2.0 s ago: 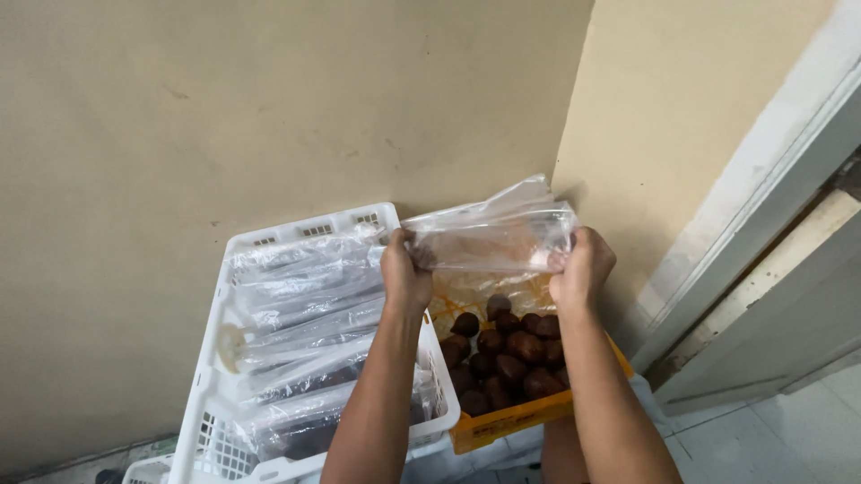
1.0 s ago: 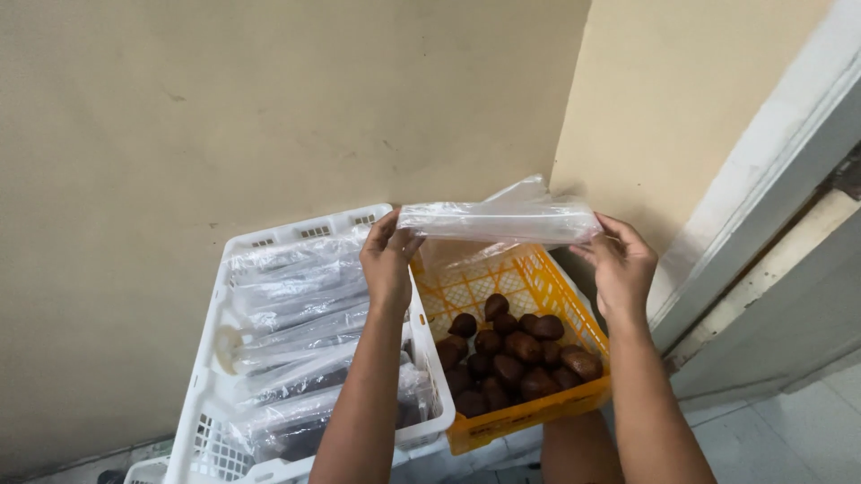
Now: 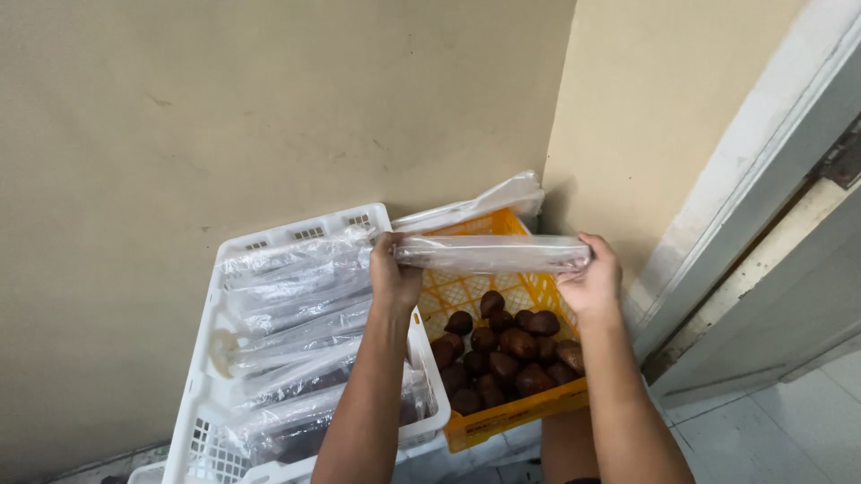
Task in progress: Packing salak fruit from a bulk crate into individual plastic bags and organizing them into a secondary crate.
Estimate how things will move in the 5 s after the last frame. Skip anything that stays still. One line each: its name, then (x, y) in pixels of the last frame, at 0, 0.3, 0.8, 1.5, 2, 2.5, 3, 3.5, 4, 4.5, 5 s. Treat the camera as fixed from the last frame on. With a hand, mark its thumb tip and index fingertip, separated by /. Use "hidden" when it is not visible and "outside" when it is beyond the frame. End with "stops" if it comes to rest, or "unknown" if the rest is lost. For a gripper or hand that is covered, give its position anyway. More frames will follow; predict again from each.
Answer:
clear plastic bag: (492, 254) (492, 244) (488, 230) (487, 256) (492, 243) (497, 224) (486, 254) (499, 236) (494, 226) (492, 243) (493, 257)
left hand: (404, 234)/(406, 232) (424, 235)/(419, 228) (402, 230)/(398, 218) (415, 236)/(408, 245) (418, 231)/(418, 225) (410, 234)/(402, 212) (414, 235)/(414, 244) (418, 240)/(411, 227) (405, 235)/(397, 210) (418, 238)/(421, 238) (410, 237)/(406, 244)
right hand: (581, 239)/(582, 244) (567, 244)/(576, 226) (577, 241)/(578, 211) (569, 235)/(569, 245) (571, 240)/(572, 221) (587, 235)/(591, 217) (559, 239)/(556, 240) (575, 241)/(580, 219) (580, 243)/(587, 217) (570, 244)/(565, 235) (564, 241)/(564, 226)

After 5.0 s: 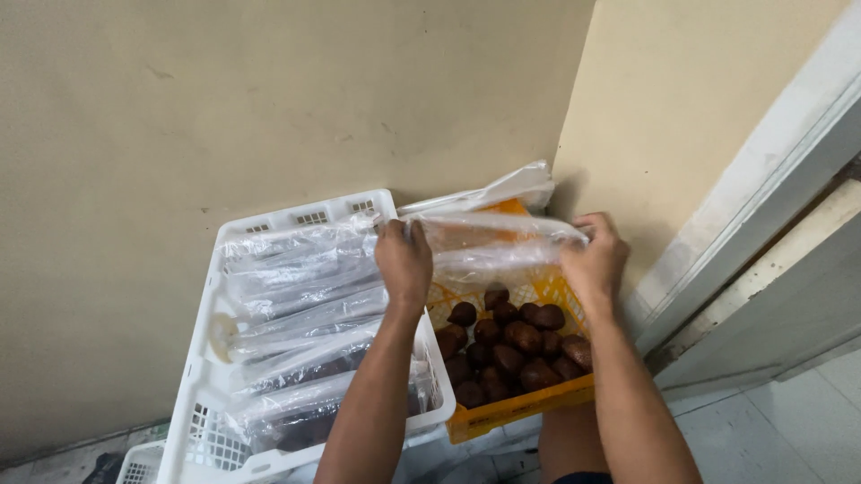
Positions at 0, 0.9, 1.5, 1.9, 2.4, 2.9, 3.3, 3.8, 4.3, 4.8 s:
clear plastic bag: (500, 250) (474, 241) (481, 254) (489, 264) (489, 265) (491, 267) (492, 263) (485, 273) (491, 262) (492, 264)
brown salak fruit: (496, 296) (496, 296) (496, 296) (493, 293) (489, 272) hidden hidden hidden hidden hidden
brown salak fruit: (463, 315) (463, 315) (463, 315) (463, 315) (463, 315) (463, 315) (467, 313) (467, 265) hidden hidden
left hand: (416, 227)/(412, 234) (482, 265)/(465, 227) (492, 272)/(488, 268) (455, 279)/(456, 256) (454, 272)/(450, 263) (452, 272)/(449, 259) (452, 276)/(448, 260) (453, 269)/(449, 259) stops
right hand: (575, 237)/(575, 222) (522, 214)/(536, 196) (482, 285)/(488, 264) (492, 310)/(498, 292) (484, 273)/(499, 271) (491, 299)/(494, 292) (472, 328)/(467, 311) (485, 264)/(485, 254) (469, 329)/(454, 316) (462, 351)/(444, 334)

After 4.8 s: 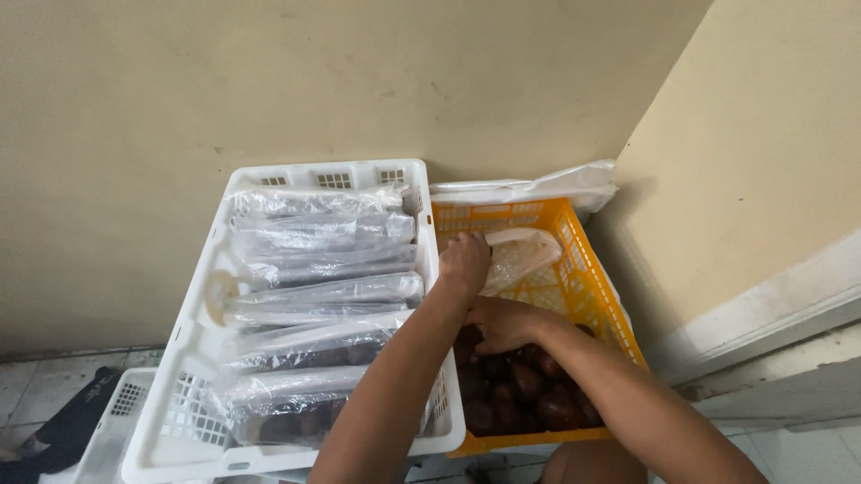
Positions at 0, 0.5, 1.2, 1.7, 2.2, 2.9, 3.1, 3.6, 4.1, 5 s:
clear plastic bag: (517, 258) (517, 256) (513, 258) (515, 258) (511, 255) (517, 250) (512, 256) (499, 254) (506, 254) (482, 250)
brown salak fruit: (470, 335) (479, 316) (502, 254) (506, 252) (508, 250) (512, 247) (510, 249) (511, 249) (512, 248) hidden
brown salak fruit: (506, 339) (506, 339) (506, 339) (502, 327) (510, 259) (501, 261) (496, 270) (496, 269) (497, 268) hidden
brown salak fruit: (468, 339) (468, 339) (468, 339) (468, 339) (468, 339) (468, 339) (461, 340) (495, 259) (491, 243) hidden
left hand: (480, 254)/(471, 242) (476, 255)/(471, 244) (476, 252)/(472, 243) (475, 258)/(470, 246) (475, 251)/(467, 236) (490, 240)/(490, 249) (473, 224)/(482, 234) (467, 201)/(476, 215) (468, 245)/(458, 214) (445, 203)/(448, 190)
right hand: (470, 353)/(453, 329) (473, 326)/(475, 316) (514, 275)/(510, 264) (487, 351)/(495, 327) (509, 253)/(518, 254) (494, 318)/(486, 305) (463, 362)/(458, 332) (495, 265)/(497, 247) (535, 254)/(539, 230) (524, 265)/(523, 265)

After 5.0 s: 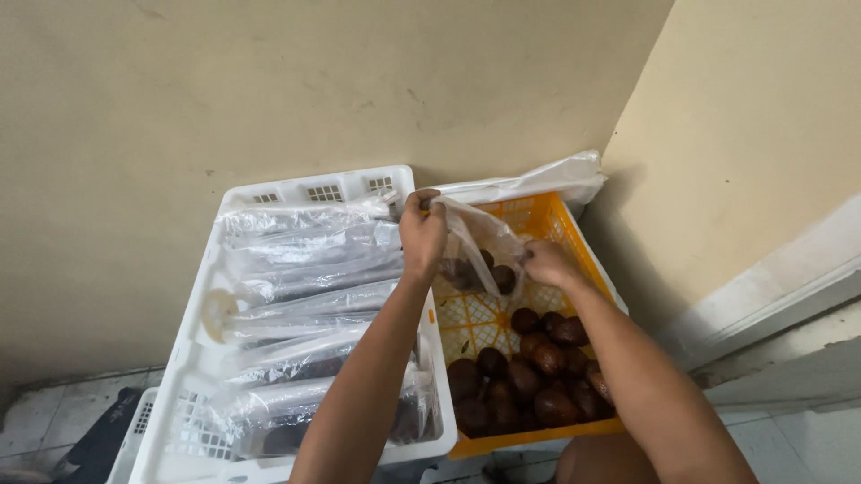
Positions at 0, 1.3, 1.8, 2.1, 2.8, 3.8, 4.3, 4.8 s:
clear plastic bag: (479, 250) (513, 237) (506, 238) (511, 243) (508, 247) (510, 253) (507, 248) (506, 242)
left hand: (437, 207)/(439, 194) (444, 216)/(448, 208) (438, 203)/(443, 193) (446, 216)/(451, 208) (472, 220)/(470, 221) (481, 244)/(474, 237) (436, 222)/(434, 214) (474, 215)/(473, 215)
right hand: (523, 262)/(524, 262) (595, 214)/(592, 205) (577, 224)/(578, 217) (589, 220)/(588, 214) (567, 214)/(558, 206) (570, 226)/(561, 214) (598, 225)/(595, 211) (568, 228)/(565, 219)

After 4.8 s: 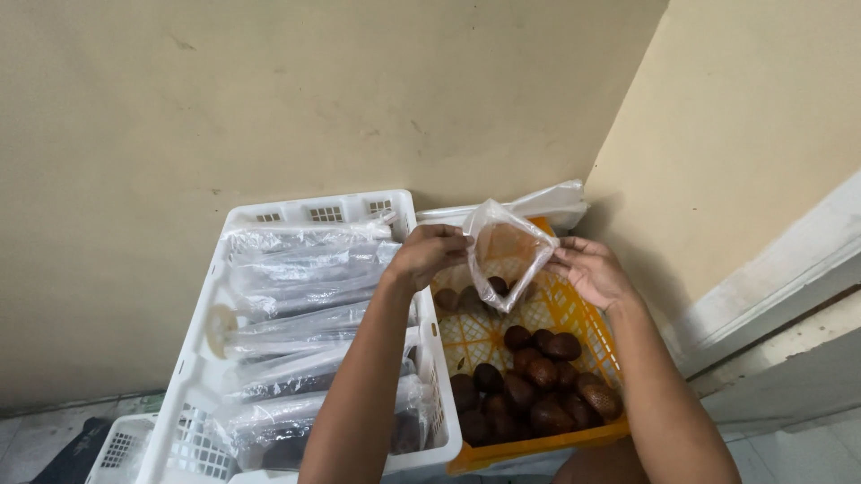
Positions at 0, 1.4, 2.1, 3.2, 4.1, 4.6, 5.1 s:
clear plastic bag: (500, 263) (499, 266) (507, 265) (507, 270) (513, 291) (521, 287) (499, 226)
left hand: (472, 238)/(470, 239) (419, 229)/(415, 222) (461, 230)/(451, 229) (432, 220)/(446, 205) (443, 281)/(436, 263) (428, 234)/(429, 230) (423, 156)/(416, 156)
right hand: (557, 252)/(554, 243) (591, 244)/(590, 235) (577, 236)/(583, 231) (598, 267)/(609, 263) (606, 294)/(604, 271) (636, 261)/(626, 250) (589, 161)/(596, 149)

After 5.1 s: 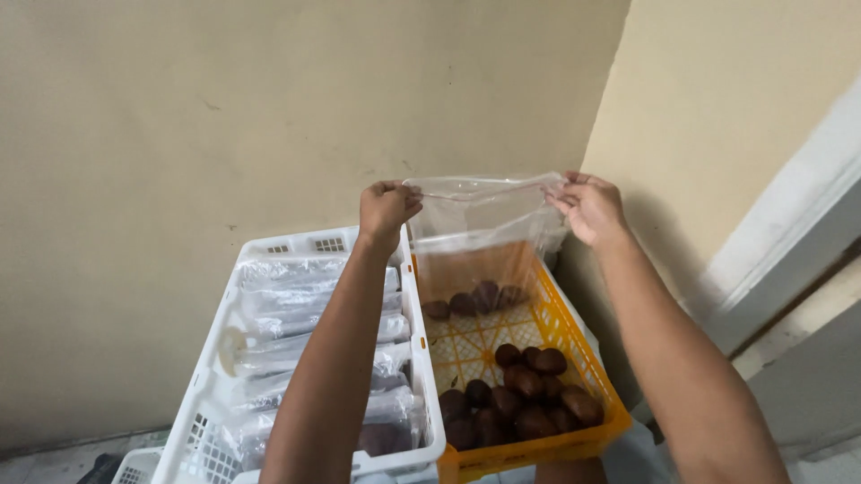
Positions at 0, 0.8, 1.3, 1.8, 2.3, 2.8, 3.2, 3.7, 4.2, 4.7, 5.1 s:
clear plastic bag: (482, 245) (505, 301) (515, 318) (518, 328) (515, 347) (514, 357) (523, 384) (533, 386) (512, 392) (512, 386) (509, 376)
left hand: (410, 185)/(406, 186) (411, 321)/(408, 322) (413, 341)/(412, 343) (410, 343)/(422, 333) (426, 353)/(432, 339) (414, 404)/(425, 431) (431, 441)/(419, 450) (517, 329)/(505, 309) (509, 349)/(493, 339) (510, 367)/(501, 361) (553, 430)/(519, 402)
right hand: (558, 186)/(564, 175) (593, 298)/(588, 276) (617, 323)/(613, 313) (623, 329)/(620, 323) (620, 354)/(620, 342) (642, 359)/(634, 348) (666, 426)/(642, 420) (523, 298)/(520, 288) (499, 351)/(510, 351) (509, 344)/(506, 326) (514, 390)/(508, 368)

